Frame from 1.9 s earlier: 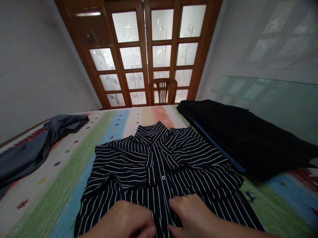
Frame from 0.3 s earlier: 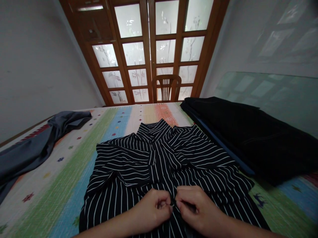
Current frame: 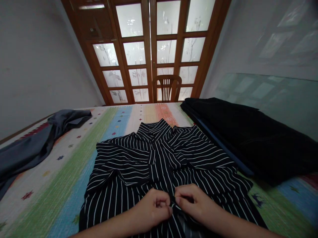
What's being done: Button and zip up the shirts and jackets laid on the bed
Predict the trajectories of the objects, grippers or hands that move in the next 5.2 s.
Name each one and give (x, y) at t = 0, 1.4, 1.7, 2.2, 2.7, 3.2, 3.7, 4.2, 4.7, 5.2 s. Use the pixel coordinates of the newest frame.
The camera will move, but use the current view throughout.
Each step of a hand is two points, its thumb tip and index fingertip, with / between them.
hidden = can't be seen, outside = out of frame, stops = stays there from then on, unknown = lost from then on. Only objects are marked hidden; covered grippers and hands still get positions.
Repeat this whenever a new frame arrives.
black shirt with white stripes: (165, 180) (167, 186) (167, 183) (168, 183) (168, 183) (168, 183) (167, 192) (171, 191) stops
left hand: (170, 212)/(163, 214) outside (171, 198)/(168, 211) (176, 204)/(171, 212) (171, 203)/(165, 211) (172, 216)/(162, 217) outside (179, 205)/(170, 204) (174, 184)/(176, 214) (174, 188)/(171, 208)
right hand: (176, 202)/(182, 211) (183, 200)/(183, 206) (179, 194)/(184, 206) (176, 203)/(184, 210) (173, 197)/(178, 210) (179, 192)/(186, 201) (178, 189)/(180, 193) (173, 189)/(177, 196) (173, 191)/(175, 197) (173, 189)/(174, 193)

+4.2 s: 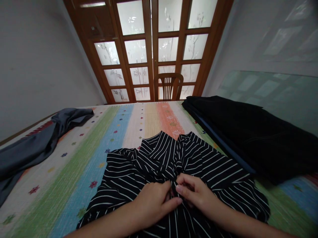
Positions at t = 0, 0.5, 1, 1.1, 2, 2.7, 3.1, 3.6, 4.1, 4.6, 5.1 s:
black shirt with white stripes: (172, 188) (173, 186) (173, 188) (173, 188) (172, 188) (171, 189) (169, 189) (173, 191) (174, 194) (173, 200) (173, 201)
left hand: (180, 201)/(171, 201) (175, 181)/(176, 210) (175, 185)/(171, 204) (173, 187)/(170, 204) (172, 183)/(168, 203) (177, 228)/outside (182, 224)/outside (169, 181)/(168, 183) (173, 181)/(168, 193) (175, 188)/(167, 197) (173, 192)/(173, 192)
right hand: (174, 186)/(178, 193) (174, 188)/(175, 194) (174, 186)/(175, 190) (172, 190)/(176, 195) (175, 191)/(177, 205) (186, 179)/(177, 172) (176, 183)/(178, 187) (180, 175)/(180, 184) (177, 177)/(179, 186) (174, 189)/(177, 192) (174, 185)/(178, 194)

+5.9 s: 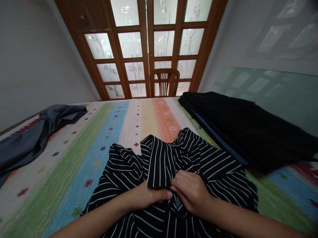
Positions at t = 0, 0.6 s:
black shirt with white stripes: (170, 202) (173, 188)
left hand: (173, 195)/(164, 196) (178, 220)/(164, 220)
right hand: (174, 186)/(172, 191) (181, 158)/(181, 164)

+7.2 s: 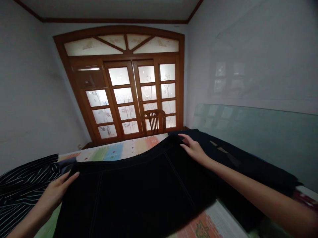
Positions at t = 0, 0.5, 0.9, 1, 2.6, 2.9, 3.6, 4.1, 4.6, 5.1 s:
black denim jacket: (139, 195) outside outside outside (148, 220) (145, 215) (146, 220) (147, 221) (146, 227) outside

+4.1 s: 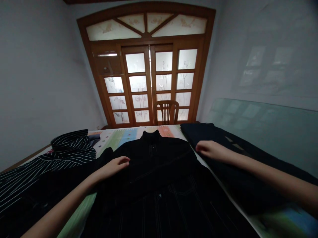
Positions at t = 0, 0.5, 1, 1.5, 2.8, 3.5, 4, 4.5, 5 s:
black denim jacket: (158, 188) (157, 192) (157, 200) hidden (155, 170) (155, 172) stops
left hand: (130, 166)/(130, 163) (119, 187)/(116, 185) (121, 165)/(119, 165) (134, 154)/(132, 155) (147, 152)/(148, 148) (149, 152)/(149, 148) (150, 152)/(149, 148) (151, 154)/(151, 149) (155, 155)/(156, 151)
right hand: (201, 152)/(197, 154) (168, 203)/(154, 193) (151, 173)/(145, 171) unknown

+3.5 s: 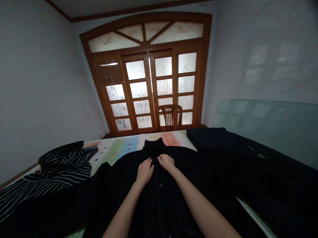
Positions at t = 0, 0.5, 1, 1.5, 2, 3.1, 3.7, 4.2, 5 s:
black denim jacket: (160, 192) (161, 193) (160, 194) (161, 194) (162, 196) (160, 201) (160, 200) (160, 201) (163, 203)
left hand: (152, 165)/(152, 160) (153, 166)/(152, 160) (154, 168)/(155, 161) (159, 169)/(161, 164) (159, 170)/(161, 164) (150, 160)/(153, 167) (153, 165)/(154, 165) (154, 169)/(153, 160) (159, 191)/(161, 181)
right hand: (158, 158)/(159, 161) (157, 159)/(159, 158) (157, 156)/(160, 155) (156, 157)/(159, 160) (157, 157)/(159, 158) (150, 182)/(158, 185) (161, 182)/(161, 190) (165, 182)/(167, 188) (165, 181)/(165, 184)

